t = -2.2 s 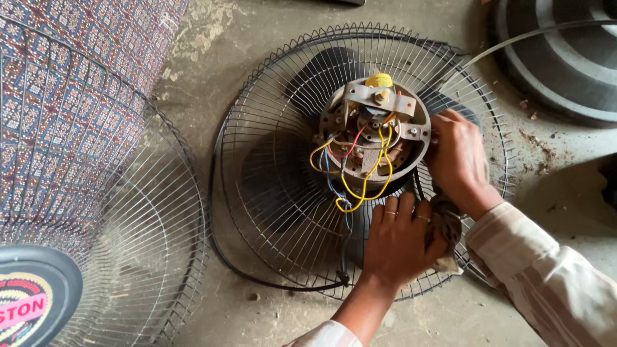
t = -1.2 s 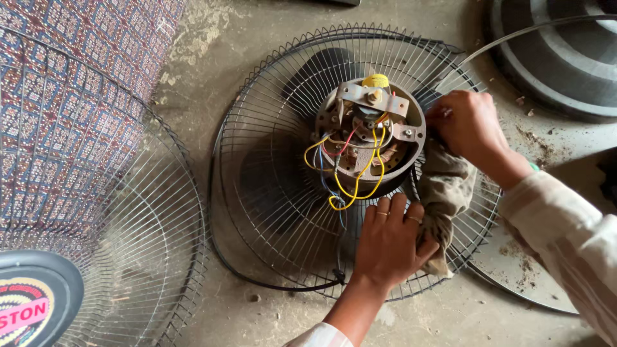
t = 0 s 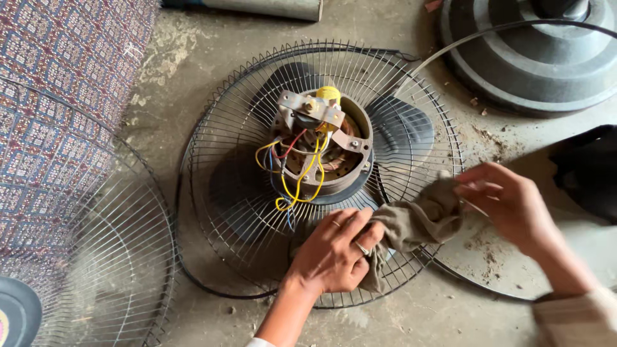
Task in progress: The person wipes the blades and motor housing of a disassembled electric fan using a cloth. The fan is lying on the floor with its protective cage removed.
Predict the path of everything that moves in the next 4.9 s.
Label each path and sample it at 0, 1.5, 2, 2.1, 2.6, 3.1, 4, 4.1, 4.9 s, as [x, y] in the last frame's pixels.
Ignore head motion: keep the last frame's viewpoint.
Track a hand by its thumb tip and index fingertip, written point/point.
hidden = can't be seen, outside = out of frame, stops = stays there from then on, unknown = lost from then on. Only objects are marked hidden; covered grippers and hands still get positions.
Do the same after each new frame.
grey-brown cloth: [410, 227] [390, 227] [395, 231] [389, 229] [392, 230] [386, 230] [384, 231] [381, 230] [419, 236]
mint green toothbrush: hidden [498, 233] [516, 252] [500, 242] [529, 258] [496, 219] [489, 229] [476, 214] [466, 267]
left hand: [364, 254]/[374, 224] [348, 248]/[362, 217] [348, 250]/[364, 221] [347, 250]/[363, 221] [347, 251]/[362, 221] [347, 251]/[362, 222] [346, 251]/[361, 219] [345, 251]/[360, 219] [406, 244]/[403, 214]
right hand: [465, 198]/[459, 187] [434, 209]/[423, 192] [441, 219]/[438, 205] [432, 212]/[427, 199] [450, 219]/[448, 208] [422, 199]/[420, 190] [419, 200]/[415, 187] [404, 191]/[401, 182] [471, 212]/[454, 205]

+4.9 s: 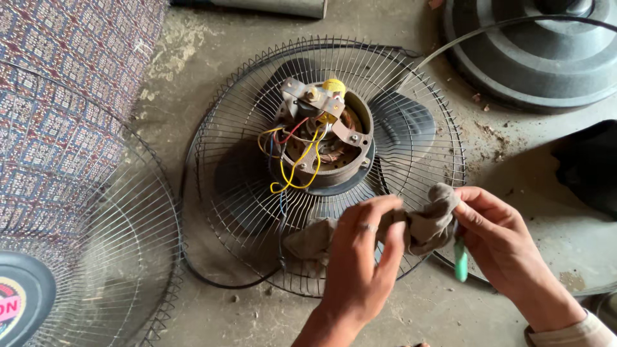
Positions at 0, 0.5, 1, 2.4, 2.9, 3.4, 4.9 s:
grey-brown cloth: [415, 227] [421, 233] [378, 220] [408, 240] [397, 241] [426, 236] [410, 242]
mint green toothbrush: [461, 258] [546, 266] outside hidden [446, 282] [475, 266] [546, 244]
left hand: [400, 232]/[397, 204] [395, 231]/[381, 233] [353, 211]/[343, 207] [395, 228]/[388, 211] [384, 230]/[382, 212] [429, 273]/[411, 228] [352, 236]/[363, 207]
right hand: [466, 205]/[449, 199] [508, 201]/[501, 182] [528, 199]/[533, 181] [427, 234]/[419, 222] [420, 242]/[409, 211] [457, 210]/[449, 191] [458, 215]/[447, 205]

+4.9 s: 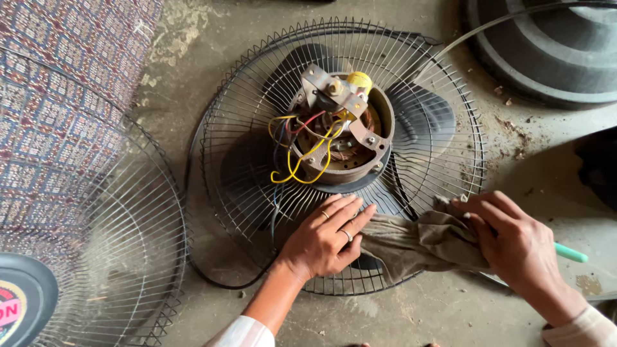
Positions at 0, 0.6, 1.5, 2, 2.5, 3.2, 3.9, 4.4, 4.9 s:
fan head with exposed motor and wire guard: [340, 142] [340, 142] [337, 141] [342, 145] [339, 141] [332, 143] [331, 145] [327, 143] [335, 144]
grey-brown cloth: [419, 243] [410, 244] [430, 240] [414, 236] [410, 243] [408, 247] [409, 247] [401, 237] [404, 240]
mint green toothbrush: [565, 252] [546, 243] [572, 255] [540, 218] [541, 253] [542, 279] [547, 277] [514, 234] [526, 260]
left hand: [358, 235]/[371, 206] [357, 234]/[370, 205] [360, 232]/[372, 204] [358, 232]/[373, 206] [355, 241]/[359, 200] [350, 236]/[354, 200] [352, 235]/[356, 201] [354, 235]/[356, 202] [359, 236]/[361, 202]
right hand: [471, 216]/[459, 205] [454, 211]/[439, 196] [484, 209]/[473, 193] [450, 191]/[436, 177] [456, 221]/[440, 206] [454, 228]/[441, 214] [451, 229]/[437, 216] [423, 203]/[411, 193] [442, 218]/[428, 205]

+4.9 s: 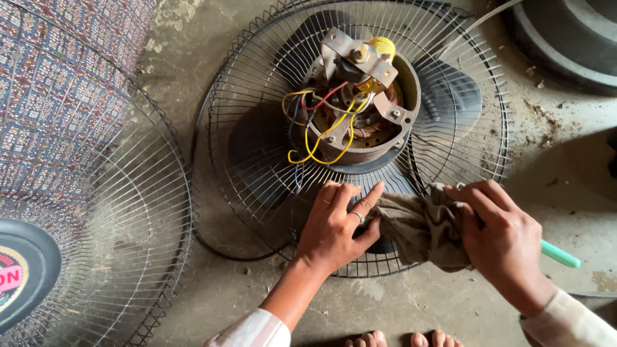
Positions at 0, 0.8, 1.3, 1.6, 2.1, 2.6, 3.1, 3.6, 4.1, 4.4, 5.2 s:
fan head with exposed motor and wire guard: [361, 120] [361, 123] [354, 122] [357, 120] [348, 124] [360, 121] [358, 121] [356, 127] [352, 125] [348, 128] [346, 128]
grey-brown cloth: [424, 227] [432, 234] [423, 222] [426, 225] [424, 226] [414, 222] [409, 223] [415, 234] [429, 235] [407, 218] [413, 217]
mint green toothbrush: [555, 254] [590, 266] [549, 249] [562, 259] [555, 259] [530, 224] [522, 222] [533, 258] [568, 281] [519, 224] [533, 240]
left hand: [376, 220]/[381, 185] [372, 220]/[380, 189] [372, 215]/[379, 183] [374, 216]/[382, 183] [373, 215]/[378, 181] [376, 218]/[385, 185] [374, 218]/[382, 186] [372, 222]/[381, 188] [378, 219]/[383, 185] [383, 219]/[384, 184] [388, 216]/[384, 181]
right hand: [465, 206]/[450, 192] [481, 221]/[465, 206] [454, 202]/[444, 190] [464, 213]/[448, 201] [456, 213]/[443, 199] [436, 182]/[425, 175] [432, 186]/[414, 176] [449, 208]/[436, 191] [473, 229]/[458, 215] [431, 193]/[418, 177] [446, 197]/[432, 177]

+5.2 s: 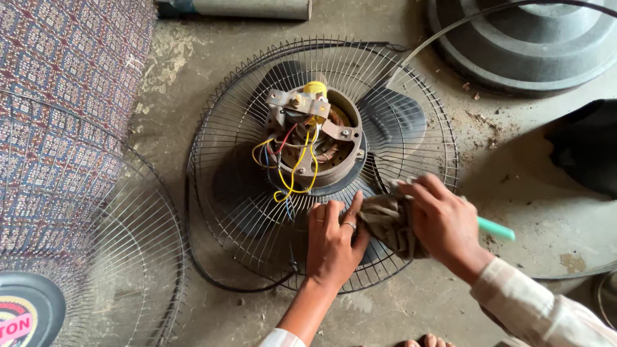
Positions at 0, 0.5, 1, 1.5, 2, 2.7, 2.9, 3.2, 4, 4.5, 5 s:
grey-brown cloth: [389, 223] [391, 223] [411, 180] [389, 260] [430, 209] [416, 215] [417, 215] [416, 217] [413, 215] [415, 218] [430, 214]
mint green toothbrush: [492, 227] [499, 233] [515, 189] [485, 243] [509, 117] [488, 135] [519, 159] [496, 142] [496, 151] [492, 143] [553, 169]
left hand: [366, 225]/[358, 193] [372, 231]/[359, 189] [372, 237]/[348, 209] [360, 220]/[359, 192] [392, 244]/[390, 200] [366, 223]/[384, 201] [368, 221]/[376, 205] [369, 225]/[375, 208] [377, 222]/[380, 206] stops
right hand: [414, 200]/[399, 184] [409, 221]/[402, 205] [432, 166]/[426, 160] [406, 226]/[393, 208] [436, 151]/[423, 141] [416, 151]/[408, 143] [439, 162]/[429, 151] [421, 158]/[411, 147] [419, 159]/[412, 151] [414, 161]/[405, 154] [455, 165]/[449, 158]

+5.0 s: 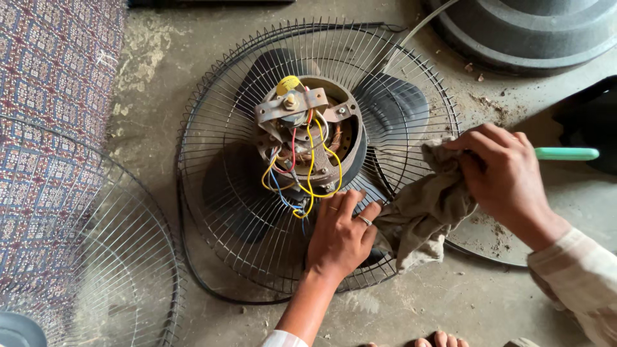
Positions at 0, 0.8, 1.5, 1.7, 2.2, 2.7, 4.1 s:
grey-brown cloth: [429, 207] [414, 211] [412, 218] [406, 214] [412, 216] [416, 215] [407, 228]
mint green toothbrush: [559, 153] [523, 151] [519, 171] [481, 147] [500, 158] [518, 176] [475, 162]
right hand: [453, 153]/[447, 146] [432, 153]/[423, 146] [432, 167]/[422, 159] [403, 162]/[395, 150] [416, 165]/[408, 157] [430, 172]/[422, 163] [391, 170]/[381, 160]

